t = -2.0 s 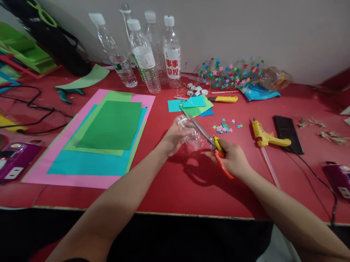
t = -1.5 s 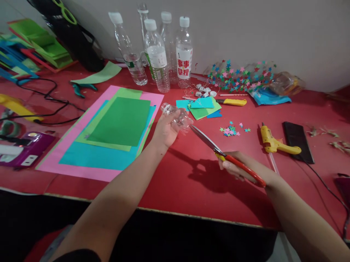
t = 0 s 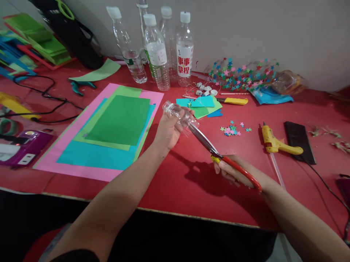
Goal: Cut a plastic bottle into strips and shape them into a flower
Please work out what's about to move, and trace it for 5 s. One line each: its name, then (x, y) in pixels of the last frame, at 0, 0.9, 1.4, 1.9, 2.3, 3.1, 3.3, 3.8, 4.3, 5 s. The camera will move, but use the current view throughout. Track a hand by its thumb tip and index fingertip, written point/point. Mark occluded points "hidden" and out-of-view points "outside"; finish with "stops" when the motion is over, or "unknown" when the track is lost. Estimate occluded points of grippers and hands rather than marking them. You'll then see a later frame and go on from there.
clear plastic bottle top with fringed edge: (181, 116) (181, 117) (181, 116) (181, 116) (183, 117) (183, 118) (187, 120) (187, 120) (190, 121) (191, 122)
left hand: (185, 110)/(179, 108) (185, 110)/(179, 108) (185, 109)/(178, 108) (186, 110)/(179, 109) (189, 112)/(181, 109) (192, 115)/(182, 110) (195, 117)/(185, 112) (196, 118)/(185, 112) (199, 119)/(188, 115) (200, 121)/(190, 116)
right hand: (217, 162)/(218, 174) (217, 163)/(221, 175) (213, 164)/(221, 174) (211, 164)/(223, 172) (214, 160)/(221, 172) (212, 161)/(222, 171) (212, 160)/(220, 170) (210, 162)/(221, 171) stops

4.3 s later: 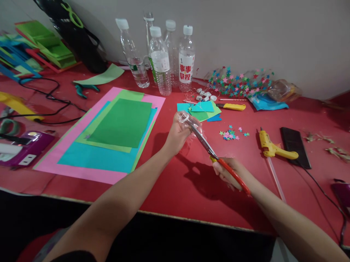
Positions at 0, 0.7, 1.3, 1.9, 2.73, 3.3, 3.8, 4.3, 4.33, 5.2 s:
clear plastic bottle top with fringed edge: (191, 125) (192, 127) (192, 127) (203, 142) (205, 147) (207, 146) (204, 146) (203, 141) (201, 137) (179, 121)
scissors with yellow and orange handles: (213, 155) (213, 154) (213, 154) (225, 149) (218, 149) (226, 146) (210, 153) (219, 150) (221, 151) (218, 155)
left hand: (200, 123)/(189, 119) (200, 126)/(190, 121) (197, 123)/(187, 118) (210, 139)/(204, 122) (207, 139)/(208, 131) (209, 141)/(207, 134) (209, 139)/(205, 130) (206, 133)/(201, 125) (205, 132)/(200, 124) (183, 114)/(177, 114)
right hand: (210, 163)/(220, 173) (209, 163)/(221, 173) (209, 163)/(218, 174) (213, 157)/(225, 159) (216, 159)/(223, 158) (221, 153)/(229, 157) (213, 162)/(219, 161) (214, 159)/(222, 161) (214, 158)/(223, 161) (222, 168)/(224, 176)

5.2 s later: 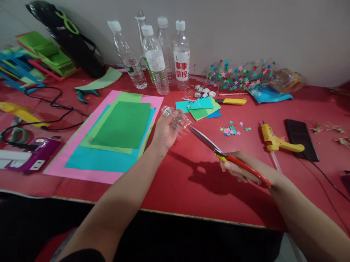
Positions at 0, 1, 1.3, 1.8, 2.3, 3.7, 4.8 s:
clear plastic bottle top with fringed edge: (177, 119) (180, 120) (181, 120) (180, 120) (181, 120) (186, 122) (188, 125)
left hand: (180, 113)/(174, 113) (183, 114)/(174, 112) (183, 115)/(175, 112) (183, 114)/(173, 111) (184, 115)/(174, 110) (194, 122)/(180, 112) (197, 125)/(184, 115)
right hand: (222, 165)/(225, 172) (218, 163)/(220, 175) (217, 163)/(220, 175) (215, 162)/(222, 174) (211, 162)/(221, 173) (209, 162)/(223, 170) (208, 162)/(224, 170)

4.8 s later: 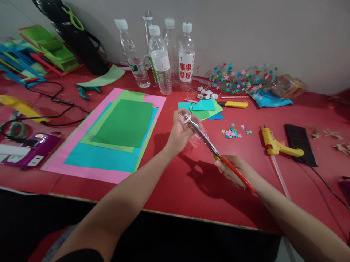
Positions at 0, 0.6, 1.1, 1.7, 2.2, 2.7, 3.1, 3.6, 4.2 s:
clear plastic bottle top with fringed edge: (192, 126) (187, 125) (203, 139) (206, 142) (203, 142) (192, 129) (181, 120) (185, 122) (185, 123)
scissors with yellow and orange handles: (214, 152) (214, 152) (223, 147) (226, 146) (220, 148) (224, 145) (218, 152) (214, 154) (215, 154)
left hand: (200, 126)/(188, 116) (192, 119)/(180, 113) (208, 137)/(201, 120) (207, 139)/(205, 120) (210, 141)/(204, 124) (195, 123)/(187, 116) (183, 113)/(176, 113) (188, 117)/(179, 115) (188, 116)/(179, 109)
right hand: (210, 164)/(226, 172) (215, 161)/(222, 172) (214, 155)/(228, 157) (222, 155)/(231, 156) (220, 158)/(223, 156) (218, 161)/(226, 163) (221, 166)/(227, 173) (218, 167)/(222, 175) (218, 164)/(222, 176)

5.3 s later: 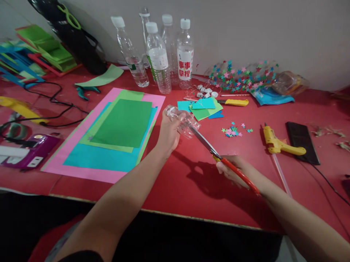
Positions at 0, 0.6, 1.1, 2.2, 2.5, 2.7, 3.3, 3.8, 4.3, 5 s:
clear plastic bottle top with fringed edge: (183, 120) (184, 121) (186, 122) (189, 124) (191, 125) (191, 125) (192, 126) (193, 126) (197, 131) (203, 141)
scissors with yellow and orange handles: (214, 153) (213, 153) (213, 153) (214, 151) (214, 151) (214, 151) (214, 150) (213, 149) (228, 135) (231, 145)
left hand: (186, 114)/(175, 110) (189, 114)/(176, 111) (190, 116)/(178, 111) (194, 119)/(182, 112) (198, 121)/(186, 114) (197, 122)/(186, 114) (198, 124)/(188, 115) (200, 124)/(188, 115) (200, 125)/(193, 117) (211, 134)/(202, 124)
right hand: (214, 165)/(224, 174) (213, 164)/(222, 173) (213, 163)/(221, 173) (213, 162)/(223, 171) (214, 161)/(222, 172) (213, 162)/(224, 173) (214, 160)/(224, 172) (213, 158)/(221, 171) (219, 149)/(224, 156) (219, 150)/(228, 155)

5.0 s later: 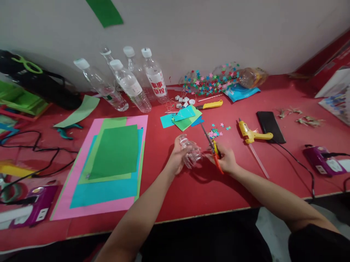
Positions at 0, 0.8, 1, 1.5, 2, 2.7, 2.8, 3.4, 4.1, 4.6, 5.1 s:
clear plastic bottle top with fringed edge: (190, 151) (196, 151) (196, 152) (194, 148) (191, 149) (199, 148) (199, 147) (203, 144) (201, 143) (200, 145) (201, 147)
scissors with yellow and orange handles: (213, 148) (203, 155) (208, 147) (199, 157) (206, 146) (211, 137) (211, 137) (213, 136) (209, 142) (206, 140) (207, 140)
left hand: (194, 146)/(186, 136) (198, 144)/(191, 135) (199, 147)/(192, 135) (199, 144)/(189, 134) (194, 142)/(185, 135) (202, 149)/(187, 135) (200, 150)/(191, 147) (199, 151)/(200, 149) (202, 152)/(202, 145) (202, 152)/(203, 151) (206, 153)/(203, 151)
right hand: (204, 155)/(213, 157) (206, 156)/(211, 159) (209, 151)/(213, 154) (205, 158)/(209, 158) (205, 153)/(208, 154) (206, 153)/(209, 152) (206, 152)/(209, 152) (206, 149)/(210, 149) (204, 151)/(212, 152) (203, 152)/(210, 153) (204, 152)/(209, 153)

